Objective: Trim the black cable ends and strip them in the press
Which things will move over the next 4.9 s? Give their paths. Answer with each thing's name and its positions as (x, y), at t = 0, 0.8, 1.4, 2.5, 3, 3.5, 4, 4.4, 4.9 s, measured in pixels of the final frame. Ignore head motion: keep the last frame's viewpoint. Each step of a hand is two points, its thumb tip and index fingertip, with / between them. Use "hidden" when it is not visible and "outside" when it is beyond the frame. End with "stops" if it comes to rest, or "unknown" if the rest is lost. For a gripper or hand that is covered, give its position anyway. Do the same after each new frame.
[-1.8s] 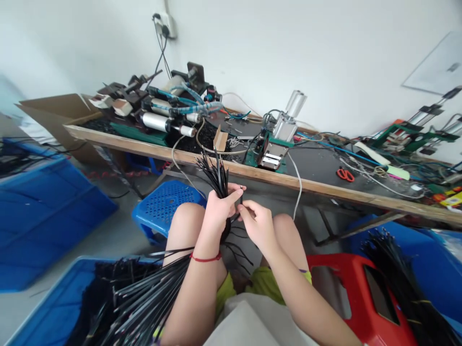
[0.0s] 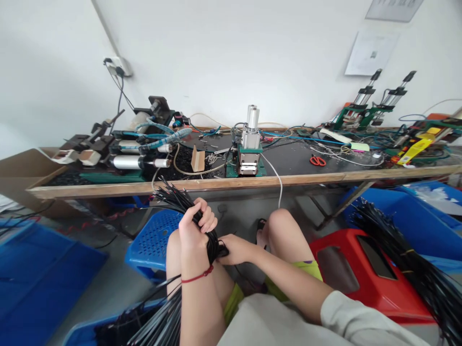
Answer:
bundle of black cables: (196, 217) (210, 215) (210, 213) (202, 201) (200, 206) (198, 207) (202, 211) (202, 209) (207, 210)
red-handled scissors: (317, 161) (317, 161) (317, 161) (317, 161) (317, 161) (303, 175) (284, 195) (264, 217) (255, 223)
left hand: (205, 202)/(201, 212) (224, 202)/(220, 207) (224, 194)/(219, 212) (219, 191)/(221, 196) (219, 196)/(221, 200) (221, 199)/(219, 207) (222, 200)/(222, 204) (224, 202)/(228, 199) (229, 206)/(231, 206)
right hand: (220, 261)/(218, 256) (221, 247)/(224, 243) (218, 246)/(210, 243) (253, 205)/(251, 222) (239, 230)/(244, 237) unknown

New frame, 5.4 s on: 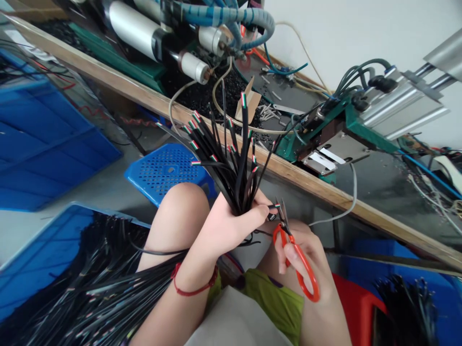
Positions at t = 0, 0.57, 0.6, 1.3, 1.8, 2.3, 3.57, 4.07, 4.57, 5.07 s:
bundle of black cables: (237, 194) (236, 195) (236, 195) (238, 195) (239, 196) (239, 196) (239, 196) (233, 187) (226, 181) (234, 172)
red-handled scissors: (291, 250) (289, 248) (289, 248) (288, 249) (287, 250) (288, 250) (289, 249) (405, 204) (402, 201) (402, 201)
left hand: (271, 210)/(269, 215) (271, 209)/(268, 214) (271, 209)/(268, 214) (270, 210)/(268, 216) (270, 210)/(268, 215) (270, 211)/(269, 218) (273, 211)/(269, 215) (278, 193)/(275, 201) (265, 180)/(261, 187) (266, 164)/(267, 171)
right hand: (284, 241)/(281, 270) (281, 241)/(277, 269) (280, 241)/(277, 269) (279, 242)/(278, 270) (279, 243)/(278, 273) (279, 243)/(279, 273) (280, 242)/(279, 272) (402, 193)/(420, 214) (251, 195)/(245, 188) (290, 174)/(278, 177)

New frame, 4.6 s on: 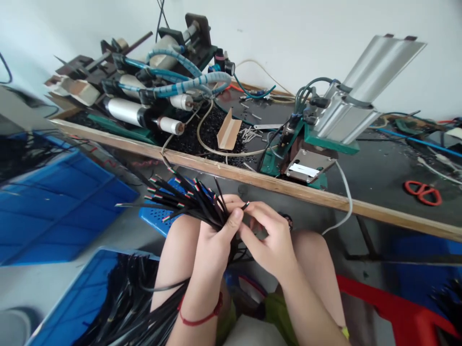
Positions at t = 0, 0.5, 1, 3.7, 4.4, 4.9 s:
bundle of black cables: (211, 213) (214, 205) (232, 185) (246, 179) (233, 180) (221, 185)
left hand: (244, 206)/(244, 211) (241, 192)/(250, 194) (255, 180)/(261, 184) (265, 179)/(270, 183) (253, 177)/(259, 180) (243, 176)/(244, 185)
right hand: (237, 221)/(231, 215) (270, 194)/(262, 198) (289, 178)/(288, 197) (297, 167)/(296, 187) (294, 171)/(288, 193) (281, 181)/(274, 202)

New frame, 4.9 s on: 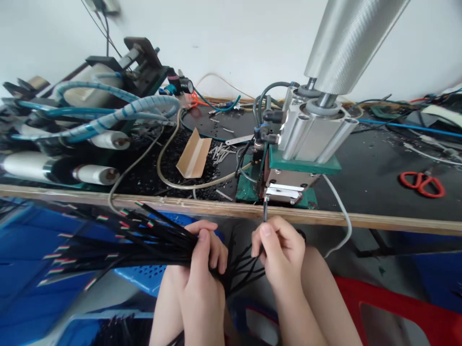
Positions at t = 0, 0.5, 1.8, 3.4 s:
bundle of black cables: (177, 248) (180, 276) outside hidden
left hand: (209, 223)/(213, 234) (229, 255)/(234, 250) (90, 326)/outside unknown
right hand: (259, 220)/(257, 247) (225, 279)/(229, 310) (279, 315)/(276, 302) outside

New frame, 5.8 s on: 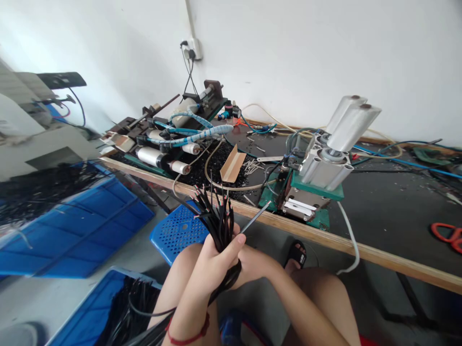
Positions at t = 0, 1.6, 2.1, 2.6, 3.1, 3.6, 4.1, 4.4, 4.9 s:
bundle of black cables: (222, 234) (208, 230) (201, 239) (204, 240) (203, 248) (198, 252) stops
red-handled scissors: (448, 235) (444, 214) outside outside (257, 303) (248, 320) (243, 317) stops
left hand: (249, 229)/(237, 234) (239, 229)/(243, 230) (226, 241)/(235, 244) (233, 247)/(237, 250) (233, 260)/(227, 277) (228, 256)/(223, 271) stops
right hand: (220, 288)/(213, 262) (427, 213)/(422, 235) unknown

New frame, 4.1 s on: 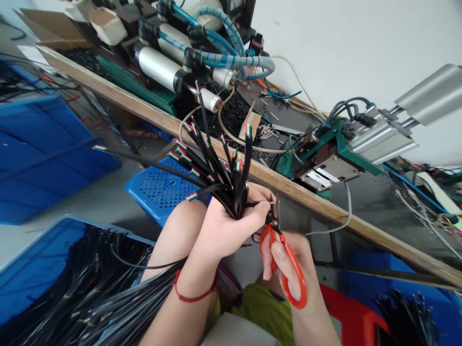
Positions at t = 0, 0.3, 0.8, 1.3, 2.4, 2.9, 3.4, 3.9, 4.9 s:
bundle of black cables: (232, 197) (232, 196) (233, 196) (233, 198) (233, 198) (234, 198) (233, 198) (232, 197) (238, 185)
red-handled scissors: (282, 256) (280, 253) (279, 252) (278, 252) (278, 253) (279, 253) (278, 253) (282, 253) (420, 200)
left hand: (272, 203)/(265, 216) (272, 202)/(265, 215) (271, 202)/(265, 217) (271, 202)/(263, 217) (270, 204)/(263, 220) (271, 203)/(265, 219) (273, 203)/(261, 219) (273, 203)/(266, 218) (273, 182)/(277, 181)
right hand: (270, 239)/(266, 276) (268, 240)/(265, 278) (269, 239)/(264, 277) (266, 238)/(264, 278) (267, 239)/(263, 278) (268, 238)/(262, 277) (267, 239)/(262, 279) (271, 244)/(269, 279) (256, 193)/(246, 188)

